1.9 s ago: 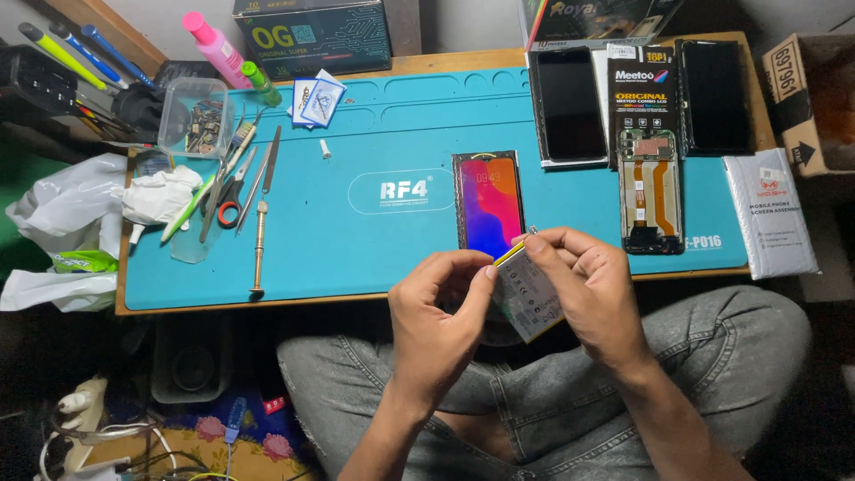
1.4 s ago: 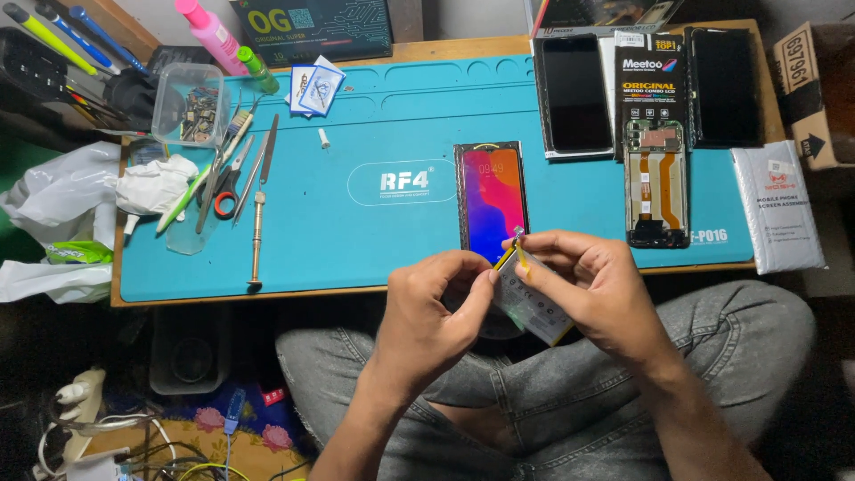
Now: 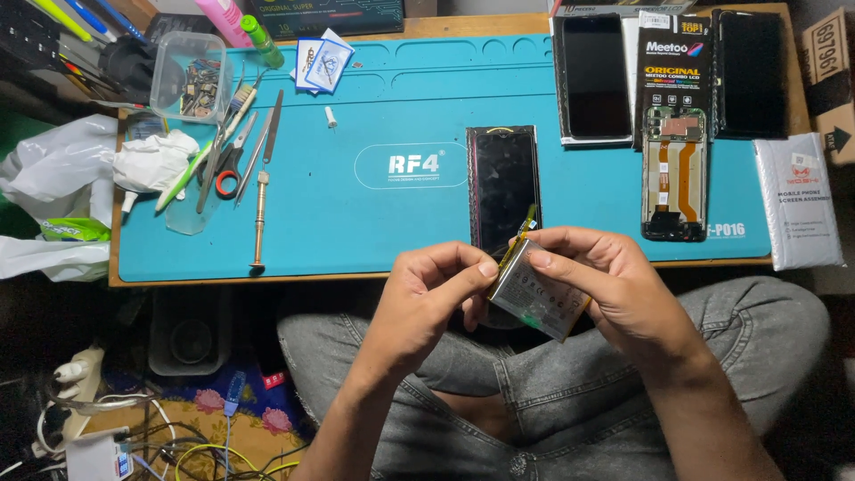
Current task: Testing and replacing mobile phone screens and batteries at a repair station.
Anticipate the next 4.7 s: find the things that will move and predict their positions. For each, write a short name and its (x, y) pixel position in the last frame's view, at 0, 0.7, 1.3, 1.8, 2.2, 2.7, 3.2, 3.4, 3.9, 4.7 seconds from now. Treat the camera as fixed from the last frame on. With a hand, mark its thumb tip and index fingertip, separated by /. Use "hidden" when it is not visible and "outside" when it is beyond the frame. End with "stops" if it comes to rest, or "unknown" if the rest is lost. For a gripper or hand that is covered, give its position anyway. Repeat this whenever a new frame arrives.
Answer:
silver phone battery with yellow tape: (540, 289) (535, 300) (529, 295) (530, 282) (534, 255) (532, 200) (537, 194) (533, 193) (536, 196) (543, 200)
left hand: (491, 269)/(498, 280) (490, 264)/(524, 258) (495, 258)/(501, 247) (480, 273)/(487, 259) (485, 240)/(489, 235) (489, 178)/(484, 178) (506, 168)/(491, 165) (504, 163)/(494, 167) (523, 144)/(521, 126) (494, 195)/(495, 197)
right hand: (540, 256)/(523, 241) (509, 281)/(506, 263) (500, 281)/(498, 259) (523, 256)/(516, 236) (525, 230)/(515, 211) (506, 187)/(492, 169) (510, 184)/(495, 165) (512, 183)/(497, 166) (509, 182)/(501, 174) (534, 147)/(531, 165)

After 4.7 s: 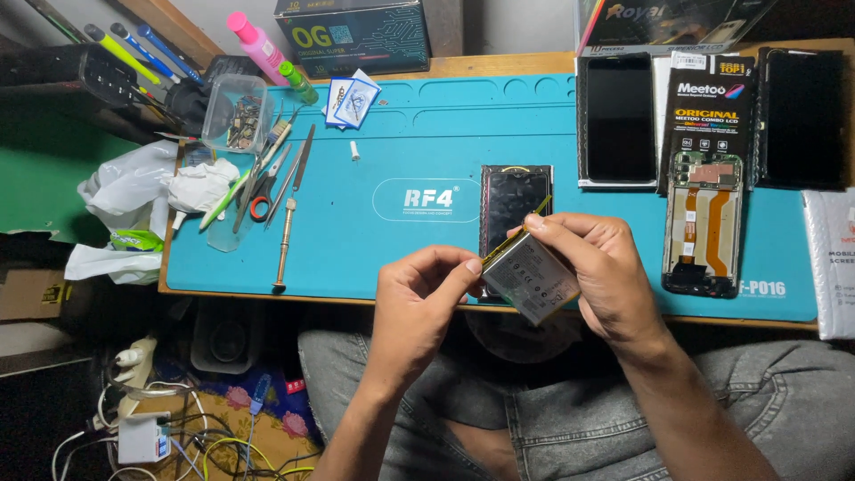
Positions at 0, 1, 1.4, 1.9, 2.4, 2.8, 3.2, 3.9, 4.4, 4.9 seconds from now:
silver phone battery with yellow tape: (530, 275) (529, 311) (504, 329) (490, 335) (485, 337) (491, 341) (490, 342) (487, 361) (488, 370) (491, 370)
left hand: (481, 265)/(483, 266) (463, 294)/(466, 294) (447, 315)/(453, 316) (440, 314)/(444, 315) (430, 301)/(439, 305) (452, 306)/(452, 308) (445, 301)/(450, 307) (451, 315)/(461, 317) (438, 328)/(453, 340) (441, 335)/(456, 342)
right hand: (530, 221)/(525, 239) (520, 249)/(512, 266) (503, 267)/(495, 282) (494, 277)/(485, 290) (498, 275)/(487, 293) (500, 283)/(489, 296) (502, 279)/(491, 294) (491, 299)/(482, 316) (508, 309)/(491, 314) (510, 312)/(496, 315)

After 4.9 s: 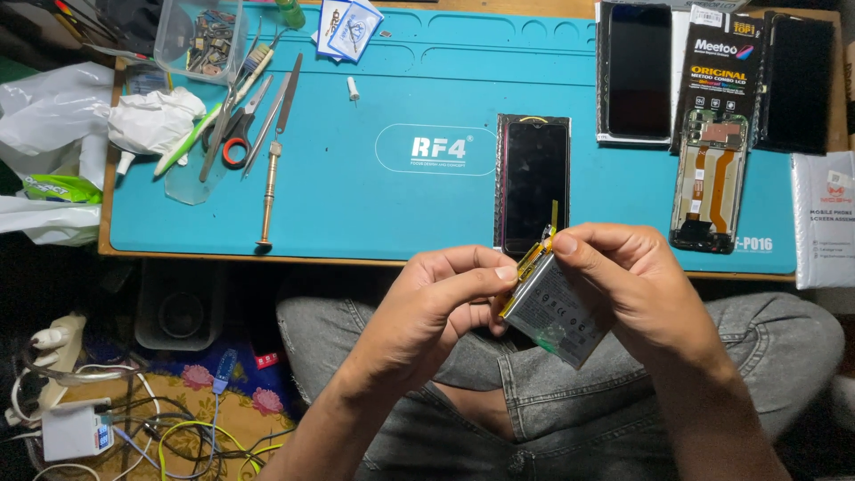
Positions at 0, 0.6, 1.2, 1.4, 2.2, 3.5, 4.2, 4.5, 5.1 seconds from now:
silver phone battery with yellow tape: (557, 307) (563, 304) (559, 295) (558, 287) (558, 292) (549, 272) (554, 281) (549, 285) (549, 278)
left hand: (504, 273)/(520, 279) (502, 267)/(528, 264) (501, 259)/(527, 259) (508, 266)/(521, 262) (512, 265)/(515, 271) (505, 252)/(516, 242) (513, 260)/(529, 245) (510, 257)/(518, 257) (515, 248)/(519, 249)
right hand: (565, 244)/(543, 250) (574, 235)/(554, 242) (575, 236)/(556, 238) (570, 235)/(556, 233) (569, 254)/(538, 243) (557, 258)/(540, 228) (561, 253)/(544, 221) (555, 265)/(541, 238) (567, 243)/(539, 230)

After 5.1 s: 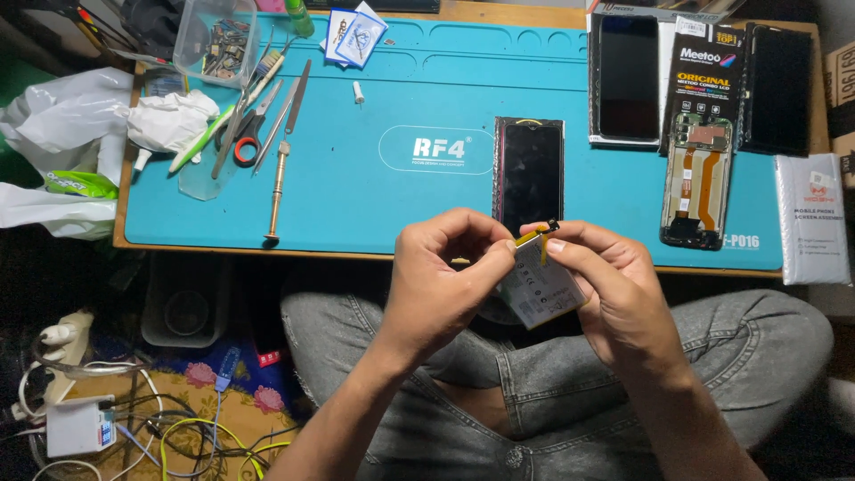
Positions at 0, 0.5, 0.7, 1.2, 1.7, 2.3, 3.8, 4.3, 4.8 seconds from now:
silver phone battery with yellow tape: (541, 279) (543, 250) (543, 229) (545, 261) (543, 253) (552, 268) (603, 235) (723, 145) (750, 134)
left hand: (508, 250)/(512, 251) (530, 260)/(530, 260) (548, 261)/(547, 250) (526, 247)/(533, 240) (536, 247)/(536, 244) (532, 258)/(533, 258) (604, 239)/(592, 215) (704, 158)/(698, 133) (731, 143)/(732, 90)
right hand: (558, 246)/(531, 234) (554, 243)/(546, 213) (548, 251)/(550, 207) (560, 246)/(554, 212) (553, 237)/(544, 207) (558, 235)/(548, 225) (634, 185)/(623, 180) (800, 145)/(815, 121) (705, 210)/(767, 139)

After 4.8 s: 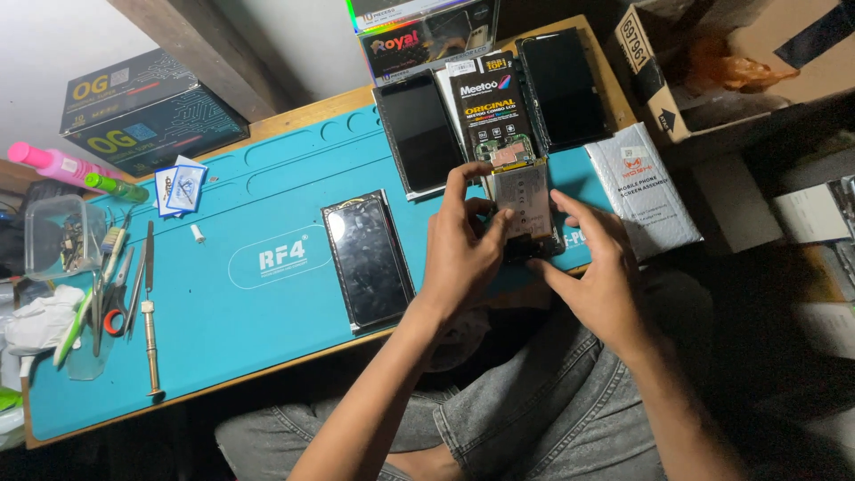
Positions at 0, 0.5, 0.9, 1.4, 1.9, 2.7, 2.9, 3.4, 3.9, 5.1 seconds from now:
silver phone battery with yellow tape: (520, 202) (527, 196) (526, 200) (525, 201) (524, 204) (495, 122) (489, 131) hidden hidden (489, 118)
opened phone chassis: (521, 198) (521, 198) (521, 198) (521, 198) (523, 192) (499, 112) (493, 119) (537, 106) (513, 98) (489, 109)
left hand: (507, 214)/(492, 169) (509, 211)/(492, 167) (502, 202)/(497, 170) (510, 209)/(487, 169) (355, 292)/(332, 259) (254, 298)/(247, 284) (253, 298)/(252, 287) (256, 298)/(253, 287) (252, 299)/(249, 288) (250, 301)/(246, 290)
right hand: (533, 265)/(555, 194) (532, 262)/(560, 194) (531, 261)/(559, 192) (529, 260)/(555, 191) (508, 237)/(550, 167) (490, 155)/(508, 113) (490, 157)/(508, 130) (521, 124)/(537, 71) (525, 104)/(531, 97) (473, 132)/(510, 97)

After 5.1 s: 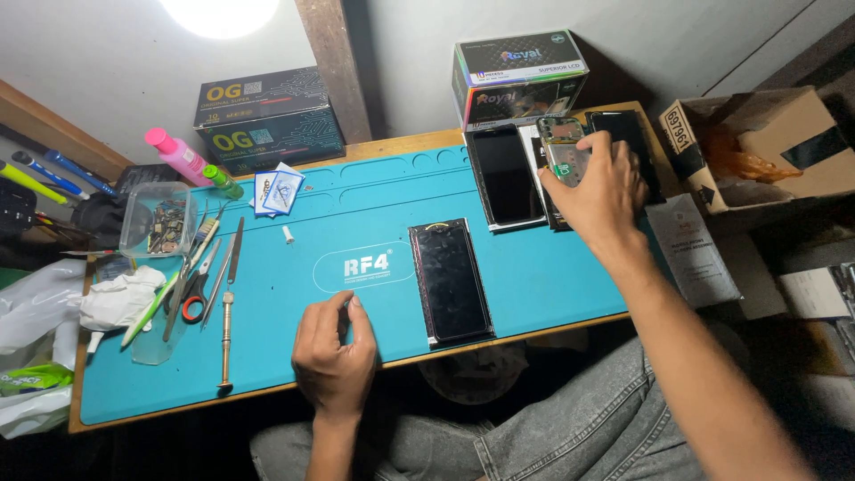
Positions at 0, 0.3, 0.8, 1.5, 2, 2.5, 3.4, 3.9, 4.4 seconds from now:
red-edged smartphone: (452, 282) (452, 282) (452, 282) (461, 263) (460, 251) (447, 242) stops
left hand: (349, 307)/(347, 296) (346, 306)/(345, 295) (401, 290)/(396, 280) (445, 287)/(420, 264) (418, 255)/(413, 240) (428, 271)/(406, 230) (449, 290)/(415, 229) (411, 255)/(397, 230) (447, 268)/(387, 213)
right hand: (547, 176)/(583, 150) (541, 177)/(576, 150) (494, 272)/(495, 236) (487, 271)/(486, 242) (494, 216)/(443, 237) (479, 219)/(441, 225) (480, 227)/(443, 231) (484, 230)/(446, 230) (472, 223)/(427, 219)

